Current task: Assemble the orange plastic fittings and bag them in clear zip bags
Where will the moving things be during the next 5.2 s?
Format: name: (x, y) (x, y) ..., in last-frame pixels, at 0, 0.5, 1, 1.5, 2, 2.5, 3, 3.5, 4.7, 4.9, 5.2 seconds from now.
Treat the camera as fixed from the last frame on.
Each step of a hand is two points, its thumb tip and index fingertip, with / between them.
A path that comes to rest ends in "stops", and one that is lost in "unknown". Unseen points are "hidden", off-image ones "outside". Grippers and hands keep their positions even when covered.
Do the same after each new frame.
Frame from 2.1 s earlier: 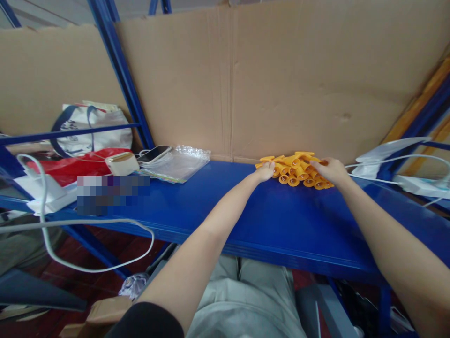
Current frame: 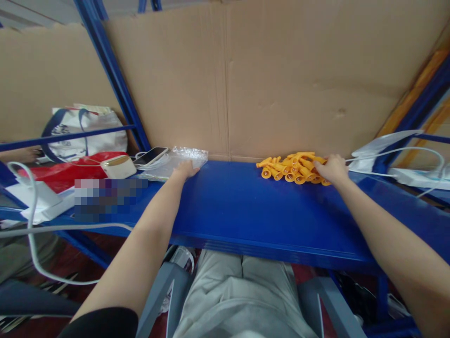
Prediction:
clear zip bag: (175, 162) (176, 163) (197, 158) (229, 174) (224, 173) (224, 173) (223, 174) (231, 178) (254, 176) (254, 177) (245, 175)
orange plastic fitting: hidden (308, 155) (315, 151) (300, 148) (271, 177) (271, 184) (272, 175) (255, 178) (241, 176) (239, 176) (232, 178)
left hand: (199, 167)/(191, 161) (196, 170)/(193, 162) (206, 156)/(211, 150) (227, 188)/(238, 184) (237, 187)/(235, 178) (241, 178)/(251, 174) (243, 178)/(247, 181) (248, 174)/(252, 177) (225, 165)/(229, 165) (224, 168)/(226, 165) (228, 167)/(228, 171)
right hand: (314, 161)/(318, 162) (314, 161)/(318, 160) (318, 156)/(322, 155) (304, 154)/(305, 149) (275, 178)/(271, 173) (274, 187)/(271, 185) (273, 178)/(270, 175) (256, 181)/(253, 179) unknown

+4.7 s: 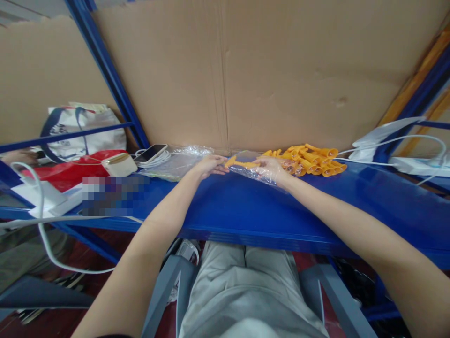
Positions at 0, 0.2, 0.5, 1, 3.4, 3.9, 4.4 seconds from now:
clear zip bag: (255, 169) (254, 171) (246, 168) hidden (228, 169) (221, 170) (225, 175)
orange plastic fitting: (241, 169) (239, 169) (233, 171) (212, 174) stops
orange plastic fitting: hidden hidden hidden (269, 157) (265, 148) (256, 167) (244, 172)

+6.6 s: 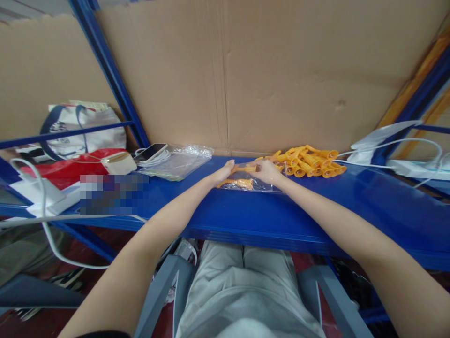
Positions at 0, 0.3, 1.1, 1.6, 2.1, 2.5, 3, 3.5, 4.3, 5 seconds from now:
clear zip bag: (245, 178) (244, 178) (237, 171) (236, 172) (237, 171) (237, 171) (237, 171) (235, 172) (237, 179) (235, 182)
orange plastic fitting: (244, 169) (242, 169) (229, 170) stops
orange plastic fitting: hidden hidden (262, 163) (261, 163) (261, 164) (266, 154) (278, 160) (280, 178) (261, 170) (256, 175)
left hand: (231, 160)/(236, 158) (234, 171)/(238, 165) (219, 174)/(226, 164) (218, 175)/(225, 164) (220, 174)/(226, 165) (219, 175)/(226, 165) (218, 176)/(226, 165) (218, 176)/(224, 165) (227, 169)/(233, 170) (227, 171)/(233, 173)
right hand: (251, 171)/(247, 168) (250, 171)/(247, 166) (270, 164)/(262, 165) (264, 167)/(258, 166) (263, 171)/(261, 166) (269, 149)/(272, 142) (263, 152)/(266, 144) (268, 178)/(265, 166) (265, 173)/(265, 176) (262, 175)/(260, 175)

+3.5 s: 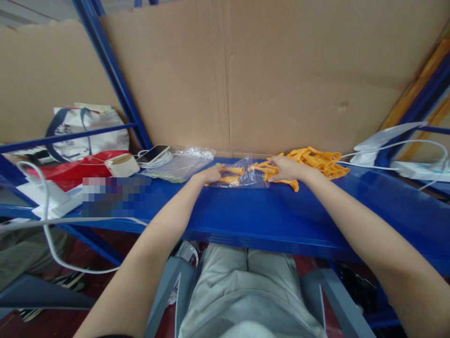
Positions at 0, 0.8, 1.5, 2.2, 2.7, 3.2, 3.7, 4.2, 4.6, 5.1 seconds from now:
clear zip bag: (237, 174) (239, 180) (237, 184) (236, 183) (239, 175) (241, 175) (240, 174) (241, 178) stops
orange plastic fitting: (283, 180) (263, 172) (258, 177) (252, 176) (247, 168) (245, 171) (242, 169) (242, 172) (239, 173) (237, 174)
left hand: (220, 178)/(226, 167) (229, 170)/(235, 172) (229, 173)/(235, 175) (228, 164)/(230, 165) (227, 164)/(228, 163) (228, 167)/(230, 163) (227, 163)/(230, 161) (230, 166)/(231, 161) (230, 165)/(232, 162) (230, 170)/(234, 170)
right hand: (270, 180)/(267, 168) (267, 175)/(267, 178) (264, 177)/(262, 177) (256, 176)/(256, 178) (256, 168)/(259, 164) (254, 172)/(253, 169) (253, 169)/(253, 170) (253, 175)/(253, 171) (246, 176)/(248, 174) (244, 179)/(240, 179)

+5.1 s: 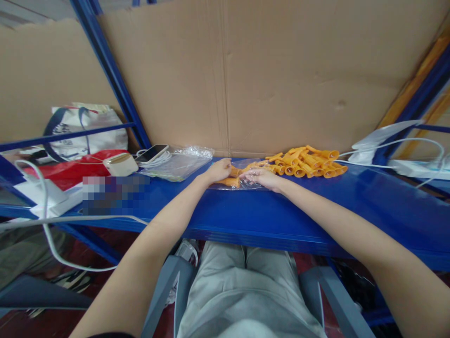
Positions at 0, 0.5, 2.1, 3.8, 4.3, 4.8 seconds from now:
orange plastic fitting: hidden (271, 167) (266, 157) (248, 172) (245, 170) (246, 168)
right hand: (243, 178)/(239, 177) (247, 179)/(240, 172) (259, 163)/(259, 151) (257, 174)/(262, 182) (259, 171)/(258, 172) (255, 174)/(256, 170)

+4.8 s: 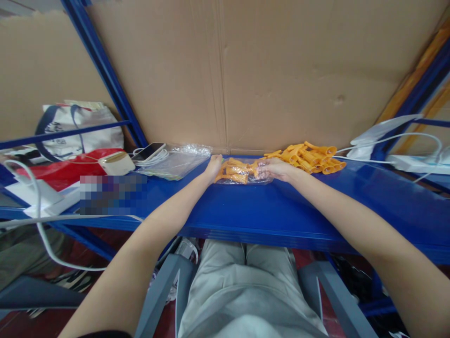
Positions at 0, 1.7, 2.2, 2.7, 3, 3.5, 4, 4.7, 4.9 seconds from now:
orange plastic fitting: (274, 155) (270, 156) (273, 163) (273, 172) (269, 168) (263, 166) (262, 165) (258, 167) (256, 165)
left hand: (224, 150)/(222, 156) (224, 160)/(222, 156) stops
right hand: (254, 171)/(255, 167) (273, 153)/(275, 147) (264, 161)/(266, 154) (277, 174)/(278, 176) (280, 169)/(279, 173) (272, 167)/(271, 171) (267, 166)/(265, 167) (264, 167)/(264, 166) (265, 162)/(267, 157)

